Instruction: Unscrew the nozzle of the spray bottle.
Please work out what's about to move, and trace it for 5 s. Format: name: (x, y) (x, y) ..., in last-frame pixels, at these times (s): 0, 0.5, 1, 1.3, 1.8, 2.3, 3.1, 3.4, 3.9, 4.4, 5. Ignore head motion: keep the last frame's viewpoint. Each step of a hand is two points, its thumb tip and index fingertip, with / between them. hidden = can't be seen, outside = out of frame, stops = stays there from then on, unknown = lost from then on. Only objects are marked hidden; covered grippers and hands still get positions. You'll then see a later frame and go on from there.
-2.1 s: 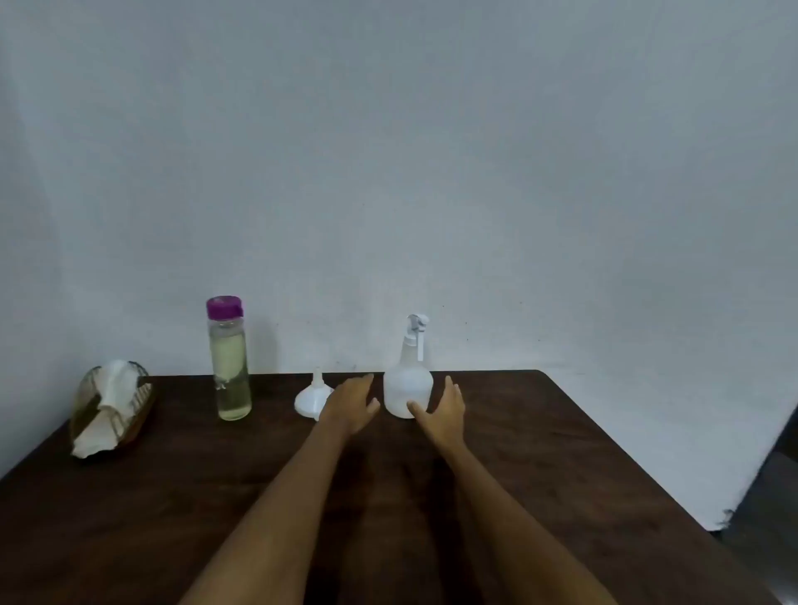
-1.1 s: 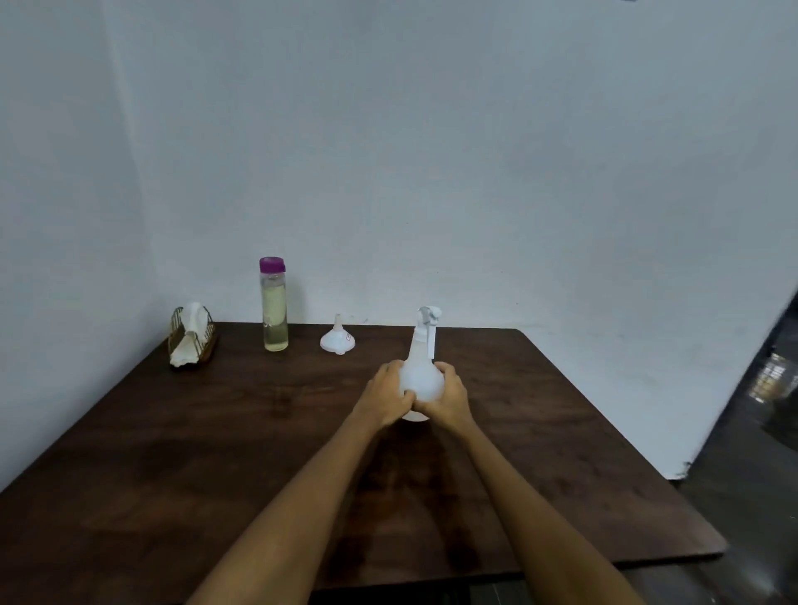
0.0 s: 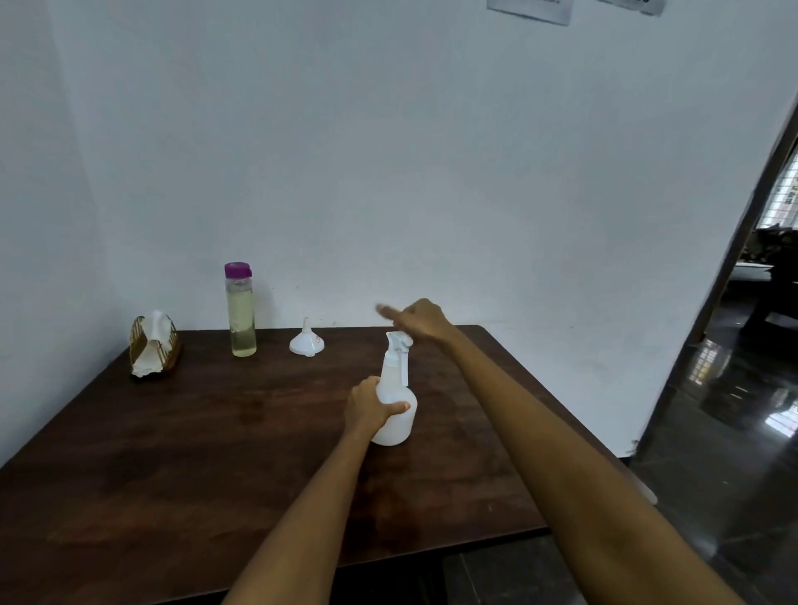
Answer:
white trigger nozzle with tube: (399, 346) (402, 347) (393, 347) (382, 332) (391, 340) (403, 339) (424, 261) (434, 261) (427, 242) (435, 221) (454, 207)
right hand: (377, 306)/(402, 333) (392, 353)/(395, 346) (379, 316)/(416, 305) (396, 348)/(387, 313) (390, 321)/(388, 324) (400, 340)/(399, 336) (433, 260)/(431, 246) (445, 259)/(442, 256) (434, 244)/(425, 236) (444, 224)/(432, 215) (460, 210)/(455, 201)

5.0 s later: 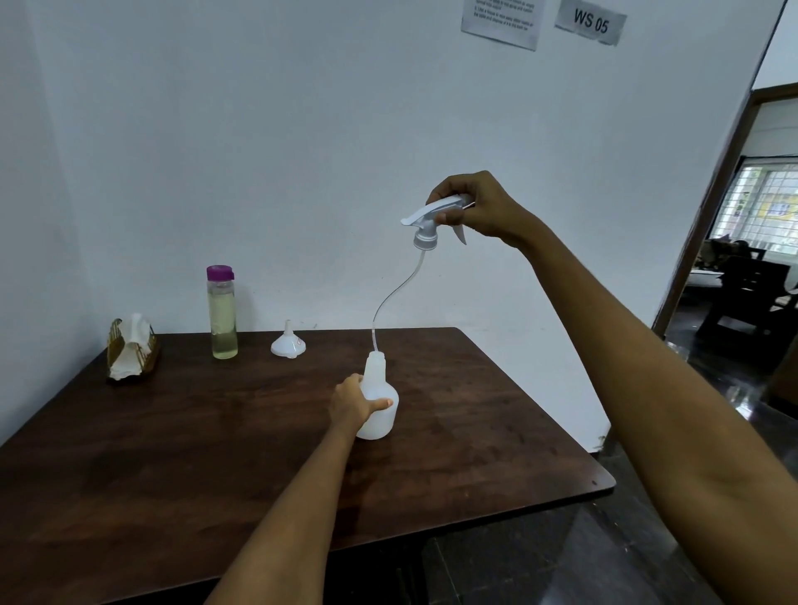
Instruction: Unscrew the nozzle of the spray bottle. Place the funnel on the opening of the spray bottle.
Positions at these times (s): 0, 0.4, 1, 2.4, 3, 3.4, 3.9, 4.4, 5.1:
white trigger nozzle with tube: (431, 217) (442, 219) (435, 239) (479, 433) (482, 440) (477, 422) stops
white plastic funnel: (288, 343) (288, 343) (288, 343) (288, 343) (288, 343) (288, 343) (288, 343) (288, 343) (271, 350)
left hand: (391, 398)/(359, 378) (390, 398)/(359, 380) (390, 398)/(358, 378) (390, 398)/(358, 378) (392, 399)/(359, 379) (397, 402)/(360, 374) (264, 409)/(251, 400) (199, 400)/(170, 396) (198, 374)/(172, 379)
right hand: (437, 219)/(433, 211) (447, 223)/(447, 214) (443, 242)/(442, 233) (495, 425)/(507, 422) (487, 415)/(487, 404) (460, 375)/(458, 364) (328, 321)/(325, 305) (273, 362)/(292, 345) (260, 359)/(297, 333)

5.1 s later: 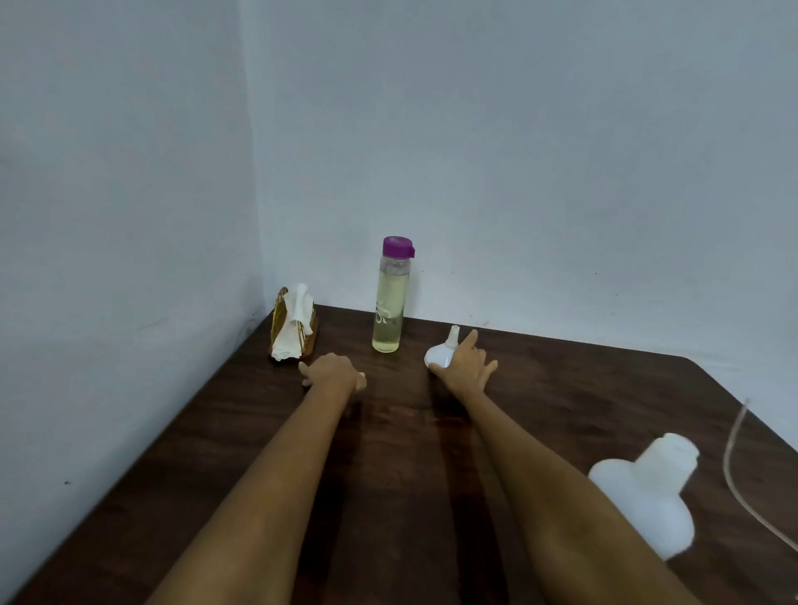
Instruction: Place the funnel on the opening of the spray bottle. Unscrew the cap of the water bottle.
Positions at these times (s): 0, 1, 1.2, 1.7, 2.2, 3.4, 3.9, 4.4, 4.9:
white plastic funnel: (443, 353) (469, 383) (545, 386) (719, 369) (701, 414) (692, 416) stops
clear water bottle: (390, 304) (390, 304) (390, 304) (390, 304) (390, 304) (390, 304) (390, 304) (390, 312) (429, 406)
purple bottle cap: (398, 247) (398, 247) (398, 247) (398, 247) (398, 247) (398, 247) (398, 247) (405, 258) (455, 321)
left hand: (361, 372)/(331, 369) (421, 425)/(423, 416) (479, 385)/(462, 369) (686, 365)/(667, 356) (687, 407)/(661, 397) (319, 412)/(292, 400) (311, 391)/(267, 381) (306, 402)/(283, 383) (346, 406)/(318, 410)
right hand: (429, 363)/(477, 335) (515, 428)/(537, 419) (631, 373)/(611, 363) outside/(787, 360) outside/(768, 435) (460, 356)/(462, 343) (382, 331)/(410, 312) (373, 301)/(396, 299) (407, 397)/(429, 382)

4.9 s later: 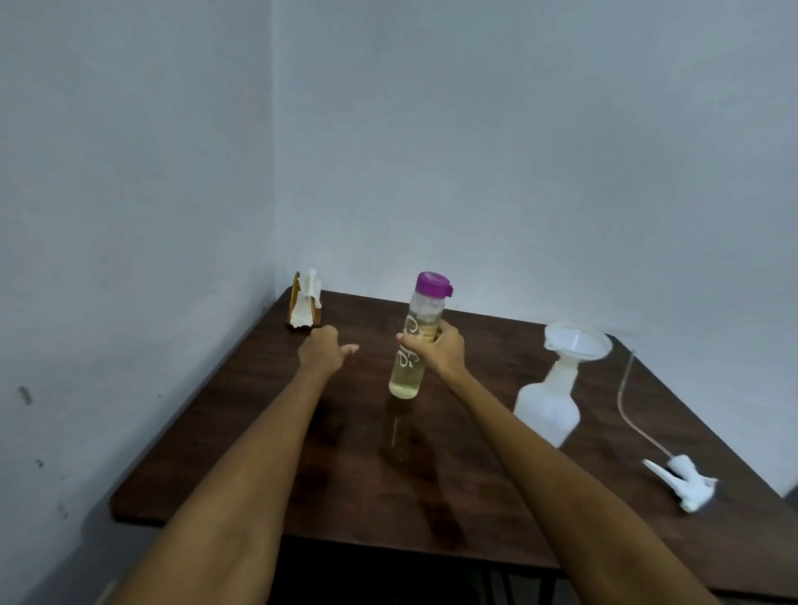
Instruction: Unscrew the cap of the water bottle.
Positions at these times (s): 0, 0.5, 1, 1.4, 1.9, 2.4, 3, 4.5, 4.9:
clear water bottle: (415, 347) (424, 385) (420, 384) (425, 385) (422, 387) (423, 377) stops
purple bottle cap: (434, 284) (444, 316) (437, 312) (444, 313) (440, 315) (432, 302) (437, 308) (439, 311) (442, 312)
left hand: (357, 346)/(336, 351) (453, 328)/(435, 298) (448, 325)/(427, 298) (458, 324)/(429, 292) (450, 355)/(427, 332) (449, 343)/(424, 330) (450, 345)/(426, 332) (447, 353)/(430, 337) (448, 353)/(431, 336)
right hand: (400, 339)/(415, 331) (401, 378)/(428, 363) (398, 376)/(428, 359) (401, 374)/(429, 363) (463, 348)/(460, 338) (408, 306)/(438, 303) (418, 317)/(453, 312) (413, 303)/(422, 296) (406, 307)/(444, 300)

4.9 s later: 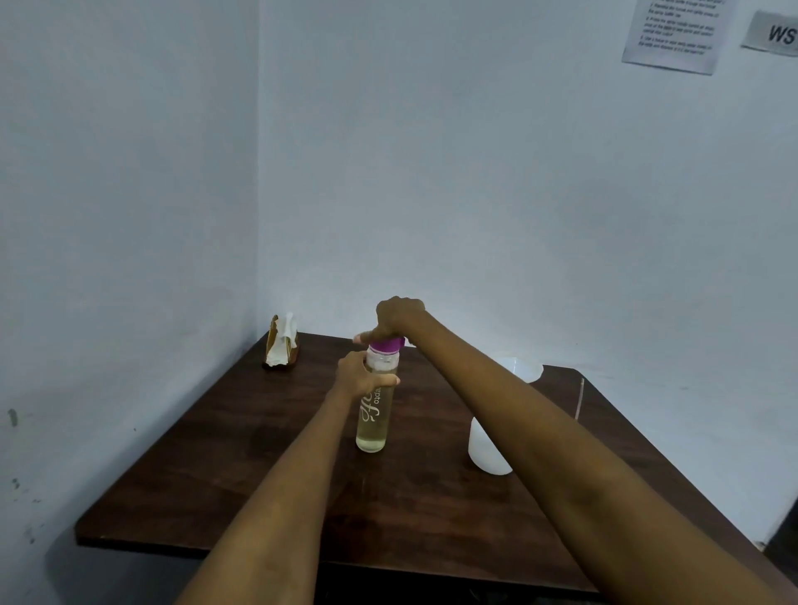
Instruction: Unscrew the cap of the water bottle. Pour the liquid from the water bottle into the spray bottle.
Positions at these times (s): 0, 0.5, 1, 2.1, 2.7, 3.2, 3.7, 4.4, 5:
clear water bottle: (375, 402) (375, 403) (376, 399) (379, 393) (379, 394) (390, 400) (476, 440) (585, 394) (585, 377)
purple bottle cap: (388, 343) (383, 342) (382, 326) (557, 468) (567, 467) stops
left hand: (397, 380)/(384, 367) (397, 381)/(384, 366) (396, 379)/(379, 366) (398, 383)/(381, 366) (397, 384)/(380, 366) (419, 397)/(398, 382) (506, 427)/(479, 418) (475, 352)/(475, 369) (487, 363)/(496, 382)
right hand: (357, 340)/(390, 333) (354, 346)/(383, 335) (389, 338)/(375, 318) (566, 481)/(580, 472) (555, 461)/(580, 446) (533, 433)/(541, 446) (455, 438)/(473, 402) (556, 388)/(564, 367) (565, 384)/(571, 367)

